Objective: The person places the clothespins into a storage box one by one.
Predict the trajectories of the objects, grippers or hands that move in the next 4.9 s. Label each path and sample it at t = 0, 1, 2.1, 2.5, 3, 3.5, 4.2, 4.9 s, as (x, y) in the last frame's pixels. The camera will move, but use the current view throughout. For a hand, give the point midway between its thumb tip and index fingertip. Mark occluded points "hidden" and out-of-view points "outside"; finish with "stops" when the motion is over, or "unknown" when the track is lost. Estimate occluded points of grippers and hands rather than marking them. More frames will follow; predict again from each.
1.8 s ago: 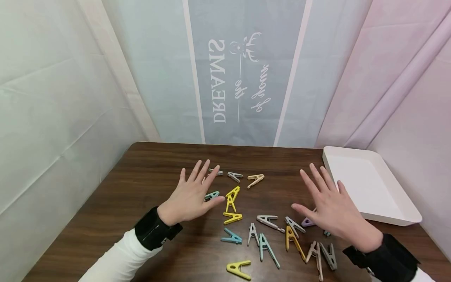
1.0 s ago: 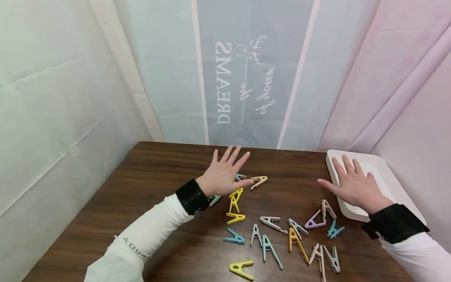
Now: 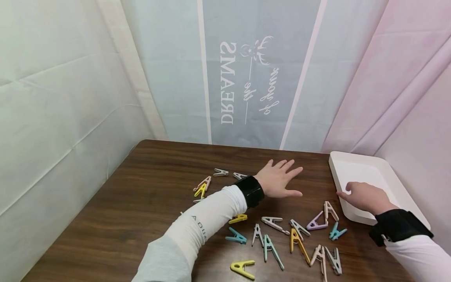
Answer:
white plastic tray: (376, 190) (352, 183) (318, 178) (305, 172) (287, 170) (271, 166) (260, 168) (256, 173)
left hand: (307, 182) (314, 184) (294, 187) (282, 182) (265, 180) (252, 180) (242, 186) (238, 193)
right hand: (351, 196) (343, 203) (341, 207) (324, 201) (306, 195) (292, 189) (284, 190) (280, 197)

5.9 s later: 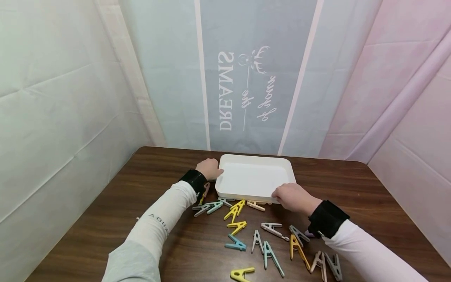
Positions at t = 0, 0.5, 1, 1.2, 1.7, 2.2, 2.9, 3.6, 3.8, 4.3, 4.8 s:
pale pink clothespin: (326, 218) (326, 218) (326, 218) (326, 218) (326, 218) (326, 217) (327, 217) (327, 218) (329, 216) (316, 188) (289, 182)
right hand: (281, 202) (281, 203) (302, 179) (323, 184) (334, 217) (334, 225) (337, 229) (341, 227) (342, 226) (331, 197) (303, 187)

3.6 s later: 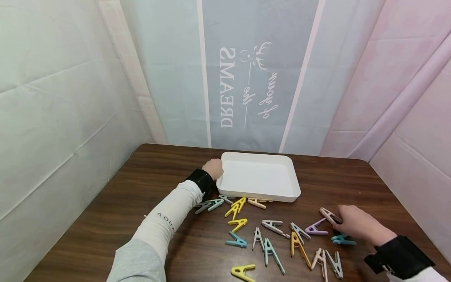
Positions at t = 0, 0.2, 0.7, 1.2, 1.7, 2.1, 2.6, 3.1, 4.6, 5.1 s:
pale pink clothespin: (329, 215) (331, 214) (318, 184) (291, 178) (279, 187) (279, 191) stops
right hand: (342, 225) (344, 224) (333, 194) (304, 184) (291, 190) (292, 194) (292, 195) (291, 195) (319, 231) (324, 233)

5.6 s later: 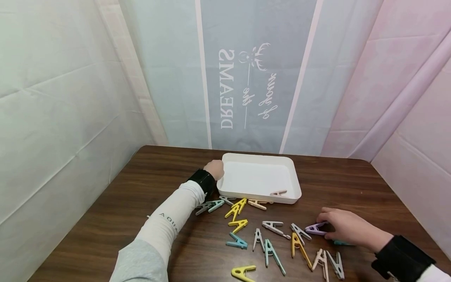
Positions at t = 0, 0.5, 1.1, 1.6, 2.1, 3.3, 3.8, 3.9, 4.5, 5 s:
purple clothespin: (316, 229) (316, 220) (303, 184) (280, 178) (277, 182) (280, 187) stops
right hand: (327, 236) (327, 229) (313, 191) (290, 182) (287, 187) (288, 188) (307, 181) (315, 186) (352, 241) (356, 245)

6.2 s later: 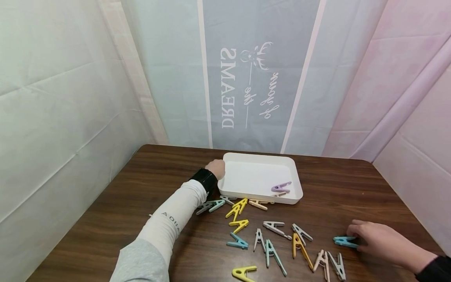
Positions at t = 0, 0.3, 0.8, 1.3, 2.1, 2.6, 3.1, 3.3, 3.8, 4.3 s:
teal clothespin: (345, 241) (341, 227) (312, 181) (287, 172) (280, 181) stops
right hand: (360, 250) (355, 234) (324, 187) (298, 175) (291, 181) (294, 180) (295, 179) (296, 176) (308, 176) (335, 235)

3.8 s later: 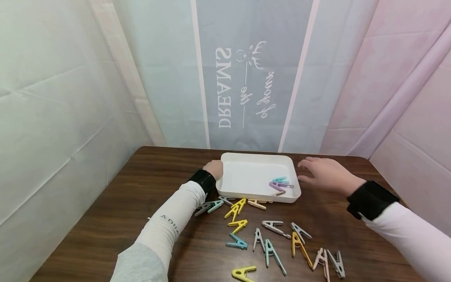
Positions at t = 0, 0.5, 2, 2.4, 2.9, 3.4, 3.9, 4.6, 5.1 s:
gray clothespin: (338, 264) (338, 264) (343, 267) (343, 268) (343, 268) (339, 248) (312, 189) (284, 168) (278, 173)
right hand: (305, 175) (332, 234) (345, 270) (348, 267) (349, 269) (347, 248) (323, 195) (293, 171) (288, 176)

